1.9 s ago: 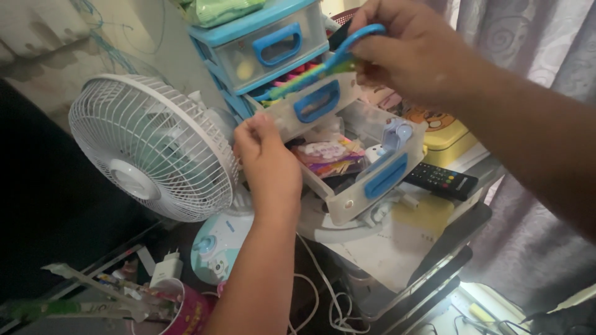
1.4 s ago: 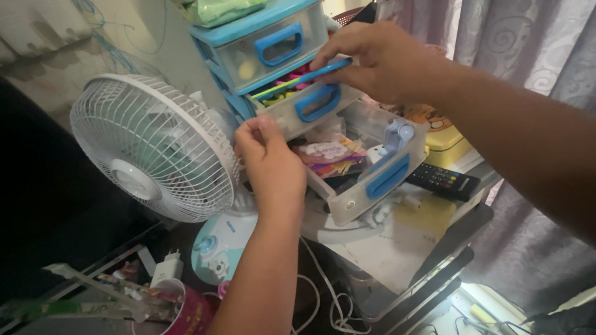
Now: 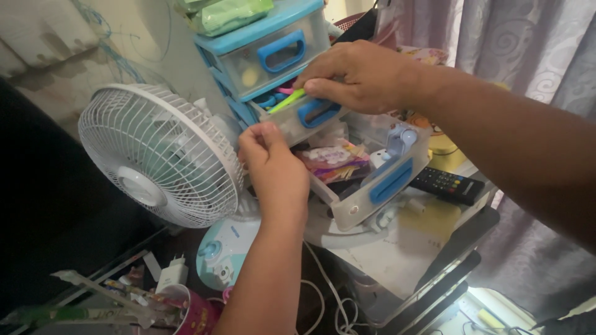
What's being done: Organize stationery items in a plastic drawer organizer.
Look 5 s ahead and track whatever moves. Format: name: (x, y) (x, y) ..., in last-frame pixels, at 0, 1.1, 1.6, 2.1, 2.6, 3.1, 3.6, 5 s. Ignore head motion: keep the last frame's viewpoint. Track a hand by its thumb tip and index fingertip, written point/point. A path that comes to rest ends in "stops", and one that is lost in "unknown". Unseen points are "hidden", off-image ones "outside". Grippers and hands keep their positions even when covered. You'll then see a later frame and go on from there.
blue and green scissors: (291, 98) (284, 103) (296, 90) (296, 90) (296, 90) (296, 90) hidden (274, 101)
clear blue-handled drawer of scissors: (303, 112) (297, 113) (299, 109) (301, 105) (296, 99) (296, 98) (295, 98) (294, 111)
left hand: (269, 125)/(272, 127) (272, 122)/(270, 125) (269, 122)/(265, 124) (265, 120)/(248, 104) (262, 113)/(240, 109) (261, 110)/(240, 104) (259, 96)/(235, 99) (255, 93)/(266, 113)
right hand: (310, 90)/(302, 85) (308, 103)/(286, 94) (316, 111)/(306, 69) (333, 94)/(324, 53) (315, 86)/(331, 52) (313, 82)/(330, 54) (313, 92)/(326, 54) (295, 106)/(285, 99)

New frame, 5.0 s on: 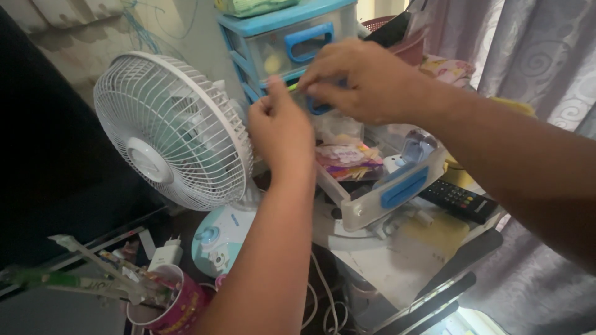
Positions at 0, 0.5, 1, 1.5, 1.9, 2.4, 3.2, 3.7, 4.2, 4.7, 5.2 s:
blue and green scissors: (293, 87) (285, 85) (277, 85) (297, 81) (321, 76) (323, 81) (317, 79) (329, 81) (334, 86) (341, 79) (311, 76)
clear blue-handled drawer of scissors: (312, 100) (307, 112) (308, 114) (319, 105) (327, 98) (329, 98) (328, 100) (336, 102) (342, 110) (346, 114) (340, 125)
left hand: (274, 78)/(282, 100) (271, 100)/(280, 99) (274, 99)/(286, 101) (289, 99)/(281, 101) (299, 94)/(273, 82) (299, 94)/(281, 92) (303, 95)/(275, 84) (306, 99)/(277, 82) (301, 109)/(286, 87) (313, 116)/(283, 91) (316, 114)/(288, 92)
right hand: (314, 95)/(305, 87) (303, 100)/(290, 79) (297, 100)/(288, 78) (313, 90)/(307, 68) (366, 59)/(352, 52) (365, 66)/(354, 58) (349, 70)/(343, 66) (363, 71)/(365, 71) (373, 83)/(363, 79) (369, 80)/(372, 72) (317, 82)/(337, 85)

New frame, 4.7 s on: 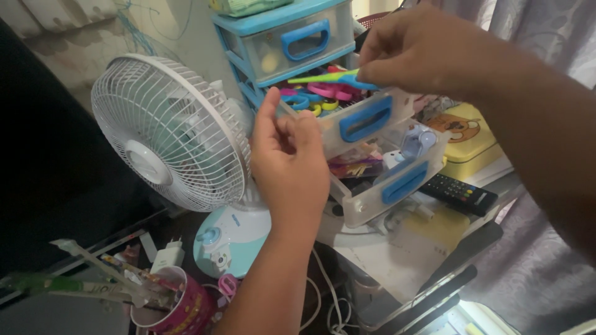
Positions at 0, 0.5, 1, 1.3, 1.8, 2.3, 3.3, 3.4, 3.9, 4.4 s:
blue and green scissors: (337, 78) (307, 76) (302, 78) (314, 72) (314, 72) hidden hidden hidden hidden hidden
clear blue-handled drawer of scissors: (343, 114) (338, 124) (337, 119) (340, 108) (317, 93) (311, 87) (314, 92) stops
left hand: (309, 116)/(279, 91) (313, 114)/(284, 92) (333, 120)/(295, 91) (326, 115)/(280, 88) (297, 93)/(253, 83) (287, 96)/(255, 90) (272, 126)/(268, 124) (276, 128)/(272, 124) (274, 128)/(274, 126) (276, 129)/(267, 130)
right hand: (366, 78)/(368, 70) (313, 81)/(333, 84) (321, 90)/(315, 79) (359, 100)/(352, 49) (333, 82)/(355, 25) (340, 75)/(361, 35) (391, 125)/(394, 124) (393, 120)/(389, 126) (390, 118)/(385, 132) (396, 117)/(387, 127)

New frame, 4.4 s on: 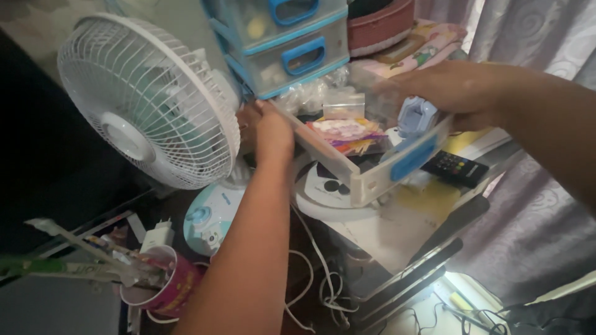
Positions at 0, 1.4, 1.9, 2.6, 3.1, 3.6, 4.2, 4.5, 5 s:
clear blue-handled drawer with snack packets: (365, 138) (357, 139) (357, 140) (353, 140) (356, 143) (354, 145) (369, 143) (388, 158) (394, 173)
left hand: (260, 100)/(251, 103) (263, 97)/(264, 99) (263, 99)/(264, 95) (239, 88)/(249, 95) (239, 78)/(249, 92) (238, 81)/(246, 86) (239, 81)/(242, 82) (238, 83)/(240, 90) (278, 100)/(259, 98)
right hand: (387, 84)/(378, 95) (391, 91)/(381, 99) (360, 92)/(341, 81) (366, 93)/(353, 78) (370, 102)/(371, 109) (372, 107)/(378, 113) (383, 102)/(386, 112) (397, 107)/(400, 115) (402, 115)/(409, 127)

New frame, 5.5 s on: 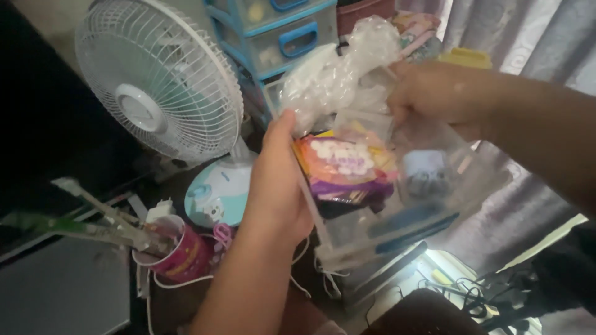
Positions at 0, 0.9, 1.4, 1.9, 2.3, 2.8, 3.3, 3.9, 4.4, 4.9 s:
clear blue-handled drawer with snack packets: (372, 163) outside outside outside outside outside outside outside stops
clear plastic bag: (335, 76) (335, 76) (335, 76) (335, 76) (335, 76) (50, 275) (36, 253) (28, 329) outside outside
left hand: (288, 111)/(322, 104) outside outside outside outside outside outside outside outside outside
right hand: (399, 114)/(381, 87) (225, 313)/(233, 320) outside outside outside outside outside outside outside outside

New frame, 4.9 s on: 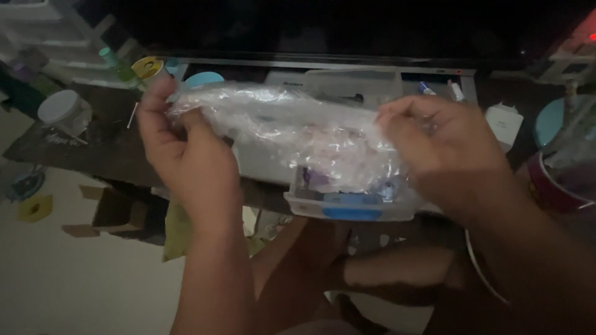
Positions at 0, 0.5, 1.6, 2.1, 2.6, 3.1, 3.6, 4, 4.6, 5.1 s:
clear plastic bag: (298, 132) (302, 141) (285, 134) (319, 182) (308, 190) (306, 205) (302, 209) (299, 211) (321, 221) (295, 231)
left hand: (188, 108)/(170, 78) (165, 95)/(202, 94) (234, 166)/(230, 131) (210, 165)/(247, 170) (168, 183)/(199, 165) (203, 168)/(207, 150) (189, 182)/(186, 153) (176, 184)/(191, 161) (244, 209)/(249, 193) (152, 251)/(189, 228)
right hand: (390, 125)/(378, 131) (411, 95)/(386, 126) (388, 130)/(374, 140) (341, 180)/(348, 129) (382, 121)/(359, 139) (346, 162)/(355, 103) (394, 105)/(381, 115) (353, 145)/(346, 152) (371, 137)/(350, 150) (383, 168)/(372, 145)

